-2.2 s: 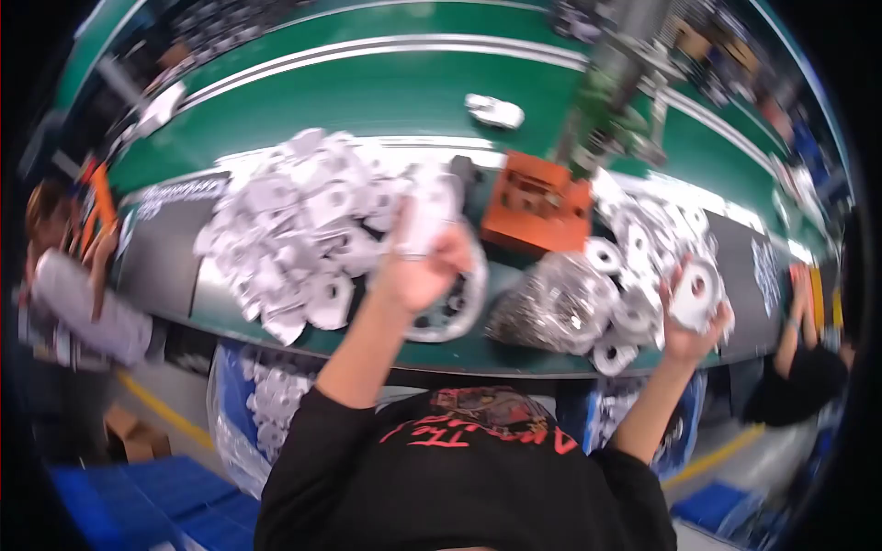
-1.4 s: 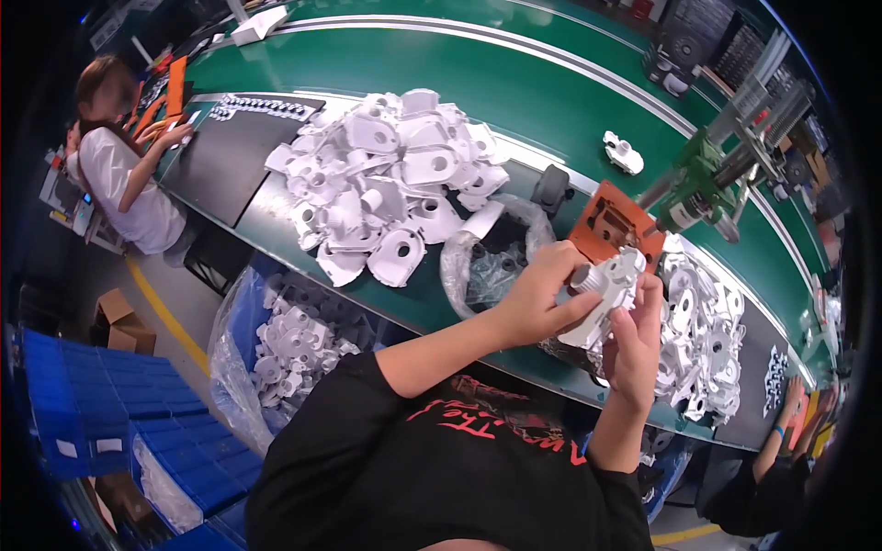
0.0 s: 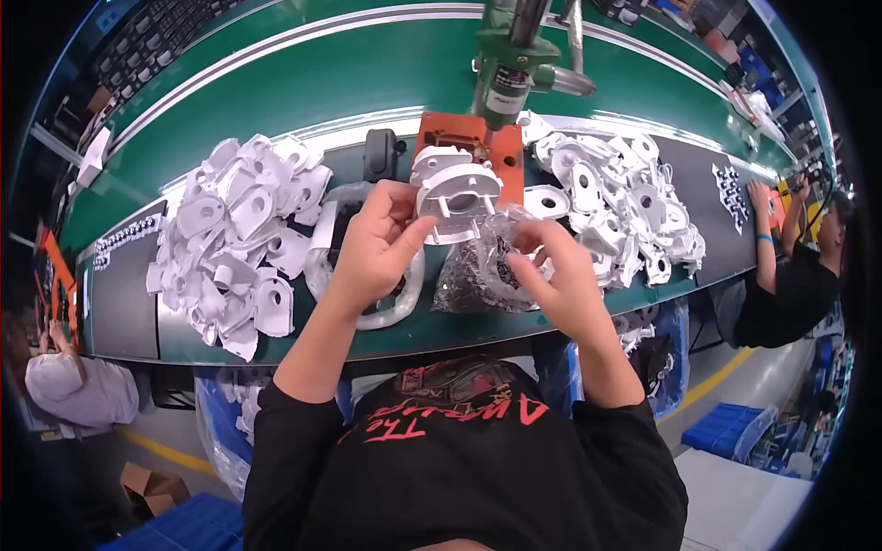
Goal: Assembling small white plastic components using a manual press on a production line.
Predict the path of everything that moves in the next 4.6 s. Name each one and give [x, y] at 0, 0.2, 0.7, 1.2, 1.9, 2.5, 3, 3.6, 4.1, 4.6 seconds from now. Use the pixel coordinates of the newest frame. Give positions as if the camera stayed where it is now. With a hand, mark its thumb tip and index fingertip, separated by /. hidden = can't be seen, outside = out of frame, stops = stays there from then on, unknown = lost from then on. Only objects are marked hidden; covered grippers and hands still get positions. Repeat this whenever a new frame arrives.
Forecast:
white plastic housing with tube: [441, 168] [446, 154] [465, 150] [466, 152] [459, 155] stops
white plastic plate with pegs: [459, 201] [462, 188] [470, 159] [471, 160] [459, 164] [459, 164] [459, 164] [467, 163] stops
small metal rivet: hidden hidden hidden hidden hidden [502, 252] [555, 179] [491, 145] [489, 149] [494, 153]
left hand: [429, 220]/[423, 196] [430, 204]/[424, 183] [445, 163]/[454, 154] [454, 171]/[457, 155] [368, 246]/[366, 232] [474, 121]/[467, 119] [482, 144]/[486, 138] [472, 183]/[464, 167] [470, 195]/[466, 176] [473, 195]/[466, 174]
right hand: [515, 258]/[515, 232] [511, 275]/[507, 246] [502, 274]/[498, 250] [505, 268]/[506, 251] [505, 256]/[506, 248] [511, 259]/[509, 249] [559, 184]/[555, 176] [496, 143]/[494, 141] [489, 147]/[491, 145] [495, 152]/[499, 147]

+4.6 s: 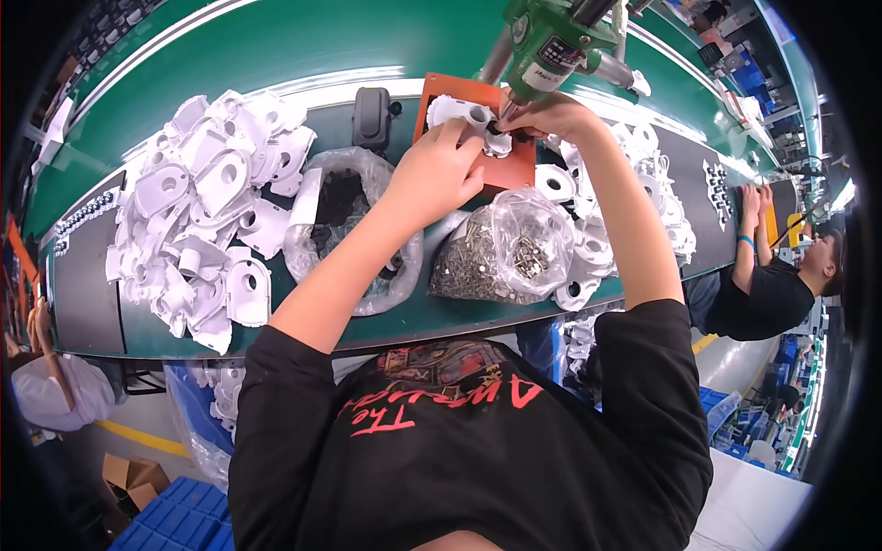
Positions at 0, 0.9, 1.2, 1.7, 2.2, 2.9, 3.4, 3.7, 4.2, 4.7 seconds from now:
white plastic housing with tube: [469, 123] [460, 124] [496, 127] hidden hidden [391, 16] stops
white plastic plate with pegs: [482, 136] [473, 137] [501, 141] hidden hidden [392, 18] stops
white plastic housing with tube: hidden hidden hidden hidden hidden [168, 177] [386, 288] [405, 264] [383, 226] [394, 224]
white plastic plate with pegs: hidden hidden hidden hidden [620, 227] [669, 202] [484, 270] [482, 286] [424, 271] [426, 267]
metal press lever with red grip: [620, 28] [623, 144] [722, 113] [649, 45] stops
left hand: [476, 171]/[469, 147] [462, 171]/[448, 151] [472, 130]/[464, 101] [412, 59]/[391, 47] [274, 211]/[263, 167] [167, 205]/[169, 196] [419, 267]/[474, 247] [448, 252]/[491, 244] [394, 251]/[422, 236] [392, 271]/[383, 251]
right hand: [498, 125]/[503, 120] [563, 260]/[566, 237] [785, 106]/[741, 81] [684, 109]/[661, 95] [626, 245]/[632, 244] [673, 217]/[688, 204] [526, 256]/[498, 226] [508, 273]/[477, 250] [470, 272]/[460, 230] [484, 277]/[476, 244]

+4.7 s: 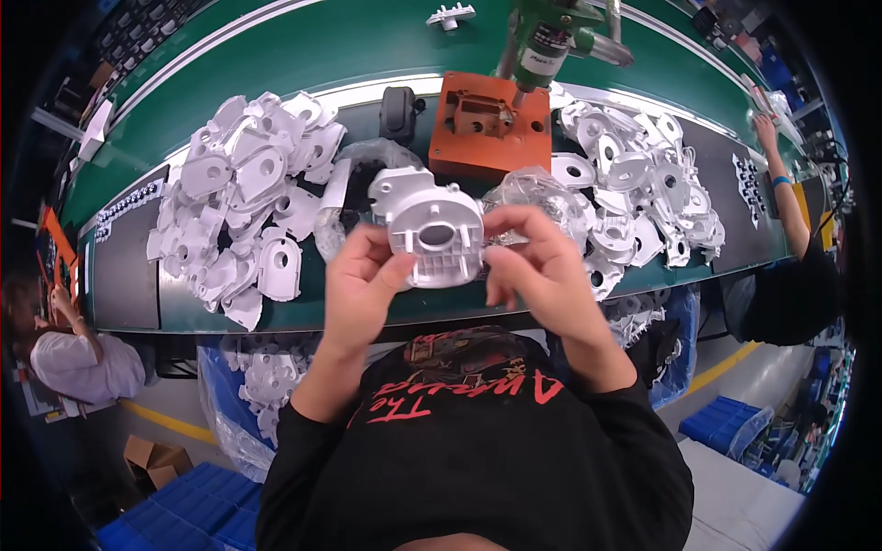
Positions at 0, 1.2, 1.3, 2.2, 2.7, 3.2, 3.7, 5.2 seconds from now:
white plastic housing with tube: [407, 196] [491, 119] [485, 117] [488, 119] [488, 119] [488, 119] [484, 114] [471, 108]
white plastic plate with pegs: [437, 238] [497, 129] [492, 128] [487, 128] [487, 128] [487, 128] [494, 126] [484, 120]
metal press lever with red grip: [615, 19] [615, 19] [615, 19] [615, 19] [615, 19] [615, 19] [615, 19] outside
small metal rivet: hidden hidden hidden [541, 222] [592, 179] [518, 113] [516, 114] hidden
left hand: [406, 242]/[400, 225] [474, 131]/[473, 123] [463, 149]/[460, 136] [449, 116]/[440, 118] [505, 107]/[498, 97] [499, 103]/[492, 86] [501, 164]/[484, 111] [500, 174]/[487, 121]
right hand: [494, 250]/[487, 220] [544, 237]/[542, 227] [548, 234]/[547, 223] [552, 223]/[556, 217] [597, 187]/[593, 178] [536, 116]/[526, 112] [518, 112]/[506, 95] unknown

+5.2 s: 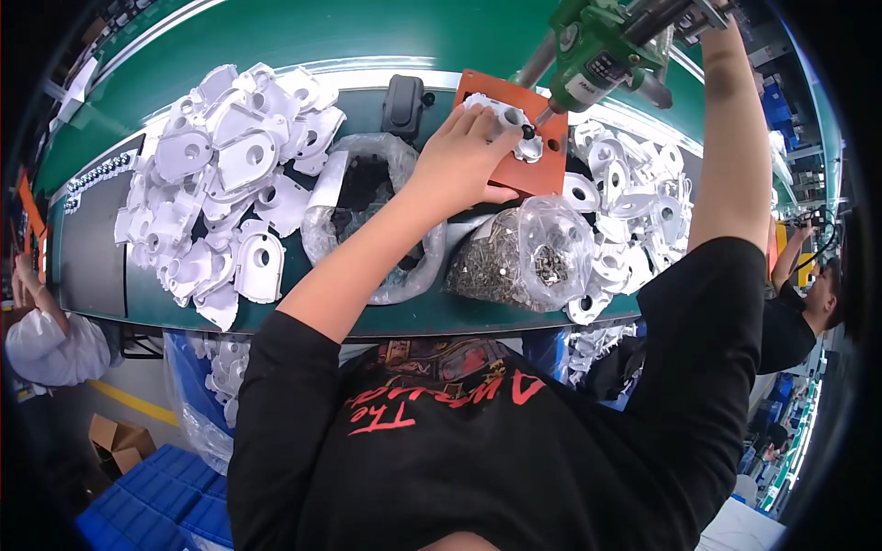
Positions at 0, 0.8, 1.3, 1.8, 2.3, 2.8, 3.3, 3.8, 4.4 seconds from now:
white plastic housing with tube: [503, 124] [521, 132] [517, 97] [398, 36] stops
white plastic plate with pegs: [518, 142] [533, 146] [512, 110] [407, 38] stops
white plastic housing with tube: hidden hidden hidden hidden [261, 156] [452, 144] [455, 169] [502, 178] [521, 180]
white plastic plate with pegs: hidden hidden hidden [637, 210] [668, 216] [566, 188] [506, 191] [523, 207] [531, 211]
metal press lever with red grip: [675, 33] [739, 167] [687, 68] stops
left hand: [508, 189]/[506, 134] [520, 152]/[501, 104] [499, 100]/[482, 74] [363, 86]/[357, 51] [266, 169]/[257, 128] [435, 181]/[409, 137] [511, 261]/[445, 185] [485, 280]/[481, 222] [513, 266]/[500, 228]

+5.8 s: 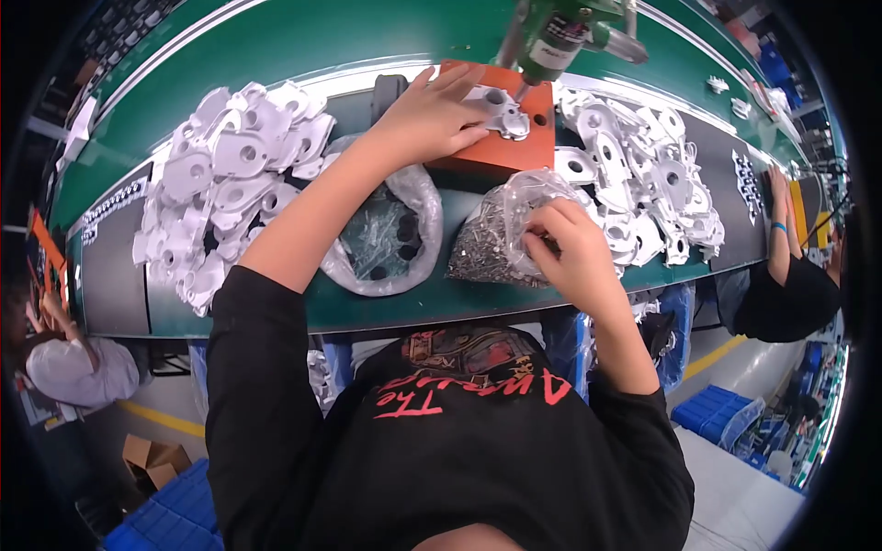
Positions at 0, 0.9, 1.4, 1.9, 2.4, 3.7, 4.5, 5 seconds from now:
metal press lever with red grip: [631, 18] [631, 18] [631, 18] [631, 18] [631, 18] [631, 18] [677, 105] [661, 43]
small metal rivet: hidden [556, 211] [586, 171] [596, 154] [544, 114] hidden hidden hidden
left hand: [477, 123]/[479, 104] [403, 231]/[401, 209] [445, 82]/[443, 77] [523, 87]/[522, 81] [512, 100]/[512, 94] [486, 172]/[487, 135] [485, 175]/[485, 133] [494, 117]/[482, 71]
right hand: [531, 237]/[535, 226] [573, 220]/[568, 208] [597, 178]/[594, 170] [606, 162]/[601, 155] [552, 120]/[550, 114] [529, 135]/[527, 106] [736, 142]/[747, 146] unknown

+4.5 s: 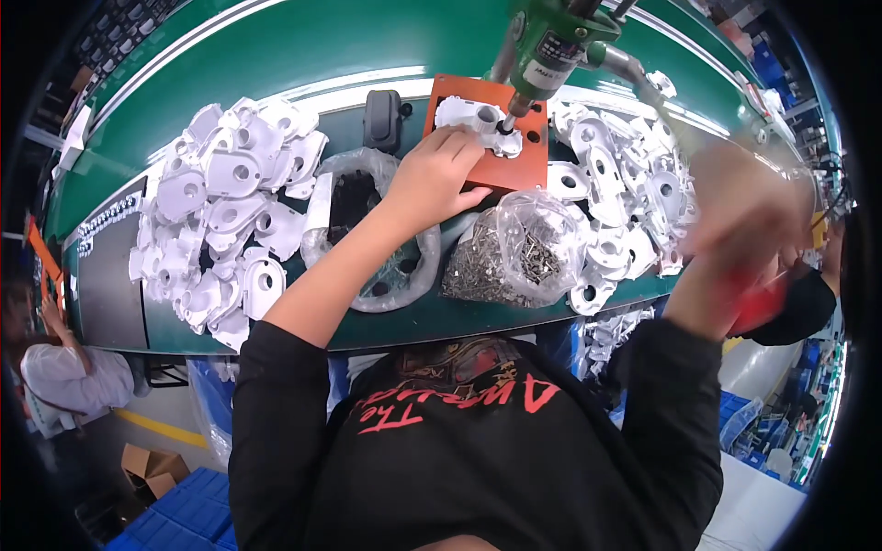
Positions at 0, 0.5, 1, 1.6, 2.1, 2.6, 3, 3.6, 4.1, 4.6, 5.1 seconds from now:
white plastic housing with tube: [478, 124] [497, 130] [487, 95] [337, 43] [343, 59] stops
white plastic plate with pegs: [488, 136] [503, 142] [485, 105] [340, 46] [343, 59] stops
white plastic housing with tube: [263, 288] [263, 288] hidden hidden [258, 276] [316, 275] [432, 304] [436, 301] [470, 253] [473, 122] [505, 119]
white plastic plate with pegs: hidden hidden hidden hidden [617, 241] [659, 213] [451, 264] [453, 249] [471, 214] [479, 124] [510, 128]
metal press lever with red grip: [675, 131] [651, 55] [644, 42] [632, 25] stops
left hand: [480, 191]/[479, 149] [489, 133]/[476, 85] [468, 97]/[475, 64] [335, 17]/[302, 5] [282, 298]/[259, 263] [312, 287]/[319, 272] [427, 290]/[434, 282] [426, 268]/[400, 224] [441, 284]/[407, 233] [442, 137]/[442, 129] [471, 132]/[477, 127]

